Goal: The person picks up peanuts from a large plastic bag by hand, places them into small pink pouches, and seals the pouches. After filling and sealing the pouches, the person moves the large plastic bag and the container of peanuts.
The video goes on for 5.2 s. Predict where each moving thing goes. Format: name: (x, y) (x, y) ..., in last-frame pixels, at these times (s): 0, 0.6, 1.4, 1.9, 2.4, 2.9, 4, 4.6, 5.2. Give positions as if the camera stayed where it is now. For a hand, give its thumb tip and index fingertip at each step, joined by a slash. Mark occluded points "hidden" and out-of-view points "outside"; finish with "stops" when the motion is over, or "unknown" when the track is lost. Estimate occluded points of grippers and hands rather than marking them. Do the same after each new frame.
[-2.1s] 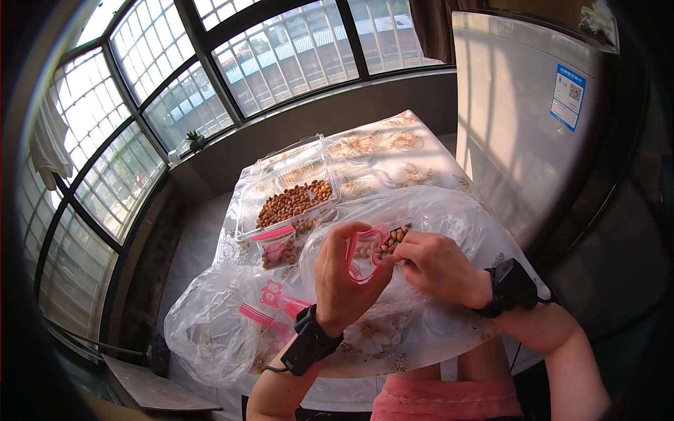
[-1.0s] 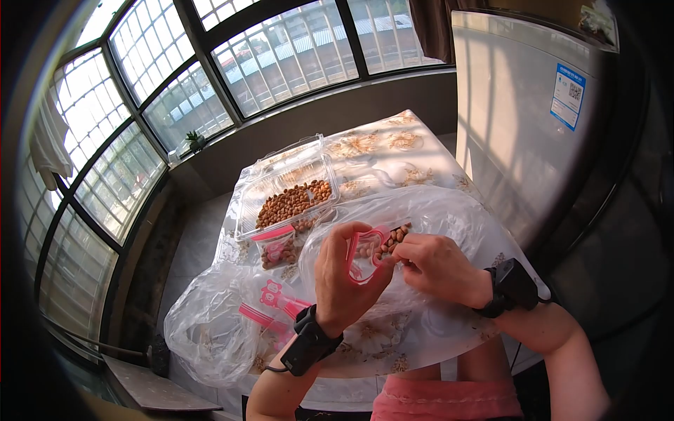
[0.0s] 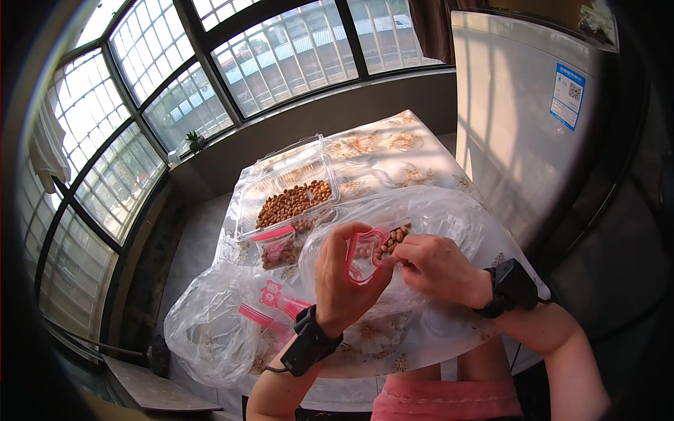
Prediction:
small clear pouch with pink zip: (364, 256) (365, 256) (364, 256) (366, 256) (378, 259) (383, 263) (377, 259) (379, 258) (389, 253)
right hand: (406, 267)/(401, 261) (406, 262)/(398, 254) (405, 261)/(397, 251) (401, 255)/(394, 240) (400, 251)/(397, 224) (397, 261)/(390, 236) (402, 262)/(387, 247) (409, 265)/(403, 266) (407, 261)/(407, 264)

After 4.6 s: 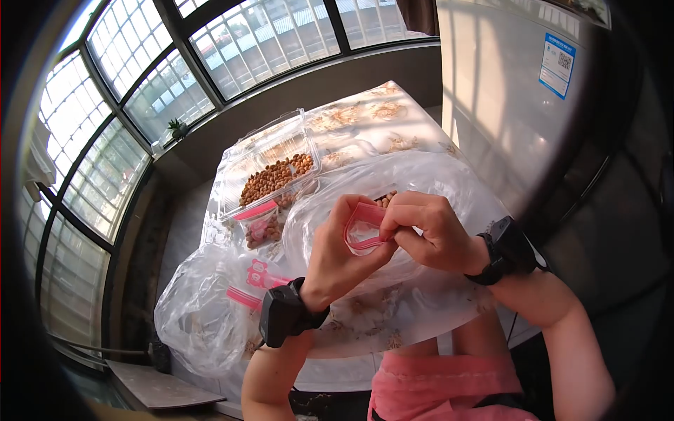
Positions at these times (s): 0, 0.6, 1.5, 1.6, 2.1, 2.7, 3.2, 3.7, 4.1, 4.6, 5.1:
left hand: (392, 242)/(373, 206) (377, 228)/(361, 187) (385, 240)/(368, 229) (386, 245)/(365, 235) (376, 232)/(359, 215) (382, 240)/(362, 205) (383, 248)/(358, 184) (373, 248)/(356, 183) (375, 256)/(369, 186) (373, 259)/(375, 194) (369, 262)/(378, 199)
right hand: (397, 234)/(390, 234) (395, 229)/(395, 232) (393, 221)/(381, 218) (391, 222)/(383, 219) (389, 221)/(387, 220) (388, 224)/(385, 222) (390, 222)/(371, 212) (390, 220)/(381, 215) (395, 225)/(396, 229) (382, 244)/(384, 240) (377, 254)/(378, 249)

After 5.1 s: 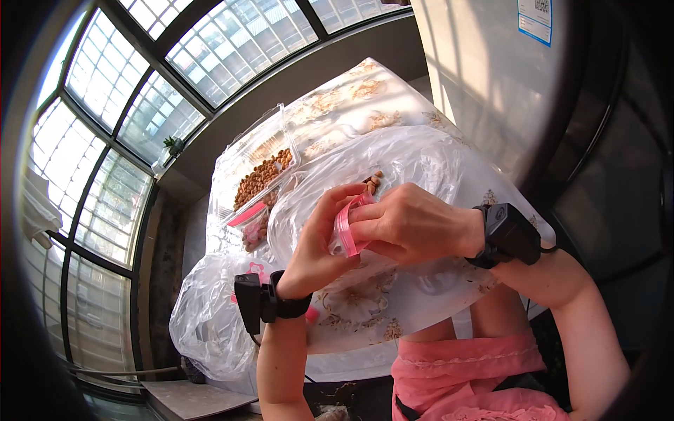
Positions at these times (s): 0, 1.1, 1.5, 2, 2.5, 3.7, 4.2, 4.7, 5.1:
small clear pouch with pink zip: (350, 225) (349, 227) (343, 226) (340, 226) (338, 230) (326, 231) stops
left hand: (362, 252)/(360, 185) (363, 257)/(330, 241) (359, 262)/(323, 242) (348, 238)/(317, 228) (335, 219)/(329, 190) (311, 201)/(310, 192) (322, 202)/(320, 194) (321, 200)/(325, 196) (303, 200)/(326, 192)
right hand: (368, 243)/(367, 239) (356, 250)/(380, 231) (355, 247)/(371, 230) (357, 236)/(370, 224) (354, 246)/(342, 219) (382, 207)/(380, 197) (389, 200)/(384, 192) (388, 200)/(385, 195) (389, 203)/(387, 198)

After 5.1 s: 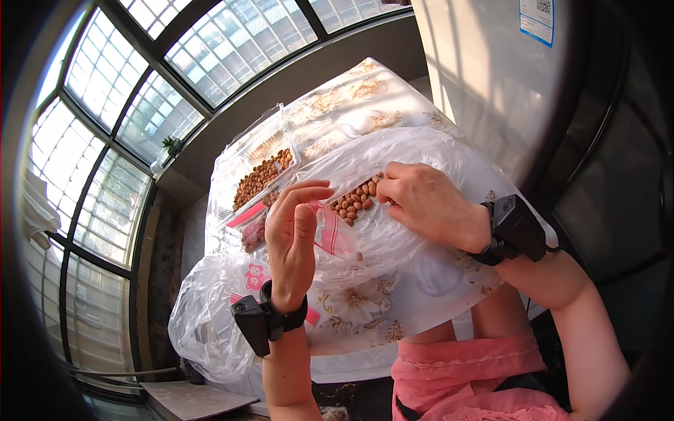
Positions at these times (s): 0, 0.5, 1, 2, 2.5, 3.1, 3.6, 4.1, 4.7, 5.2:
small clear pouch with pink zip: (334, 233) (334, 232) (343, 240) (313, 218) (344, 249) stops
left hand: (306, 202)/(329, 194) (375, 246)/(342, 188) (389, 267)/(356, 193) (352, 216)/(315, 187) (292, 216)/(302, 186) (309, 207)/(326, 204) (316, 204)/(326, 208) (321, 202)/(329, 209) (329, 203)/(339, 209) (328, 203)/(338, 208)
right hand: (392, 205)/(390, 200) (370, 194)/(362, 188) (357, 234)/(337, 226) (363, 237)/(366, 221) (378, 221)/(381, 221) (396, 194)/(388, 192) (396, 199)/(394, 196) (363, 255)/(359, 255) (360, 236)/(356, 231) (381, 190)/(374, 184)

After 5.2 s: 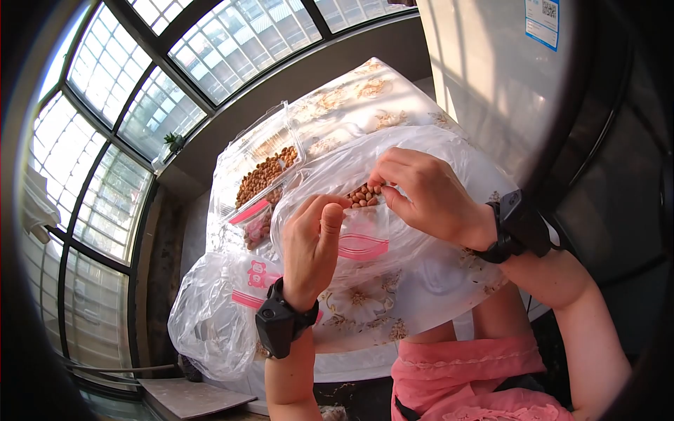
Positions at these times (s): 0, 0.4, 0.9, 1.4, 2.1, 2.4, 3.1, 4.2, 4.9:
small clear pouch with pink zip: (360, 243) (360, 243) (360, 243) (360, 243) (360, 243) (372, 233) (368, 217) (372, 220) (375, 220)
left hand: (336, 201)/(345, 206) (334, 198)/(340, 202) (335, 216)/(341, 210) (323, 225)/(333, 213) (331, 220)/(332, 214) (337, 207)/(333, 201) (349, 215)/(350, 205) (328, 201)/(318, 195) (364, 228)/(359, 218)
right hand: (388, 189)/(381, 183) (386, 199)/(379, 197) (389, 198)/(381, 196) (383, 195)/(378, 189) (387, 248)/(382, 233) (379, 227)/(378, 216) (373, 203)/(375, 194) (377, 209)/(377, 203) (384, 173)/(387, 173)

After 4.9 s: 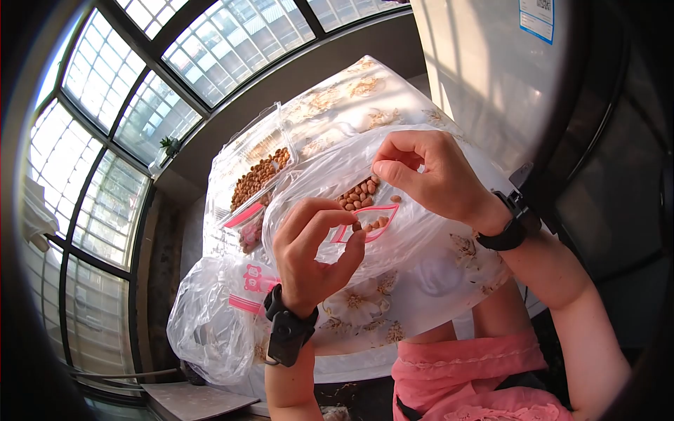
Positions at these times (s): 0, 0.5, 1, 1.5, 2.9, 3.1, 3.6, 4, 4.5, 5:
small clear pouch with pink zip: (366, 223) (366, 222) (364, 222) (356, 226) (378, 251) (378, 251) (378, 251) (376, 241) stops
left hand: (358, 230)/(352, 220) (350, 225)/(348, 217) (352, 224)/(348, 219) (349, 221)/(350, 221) (322, 220)/(324, 212) (325, 223)/(326, 215) (323, 220)/(328, 212) (357, 231)/(353, 218) (348, 217)/(347, 209) (343, 223)/(346, 211)
right hand: (376, 173)/(380, 173) (397, 198)/(392, 193) (384, 177)/(379, 168) (385, 210)/(380, 205) (380, 221)/(372, 216) (390, 218)/(381, 213) (395, 242)/(386, 241) (386, 229)/(369, 213) (381, 219)/(371, 204) (382, 223)/(374, 212)

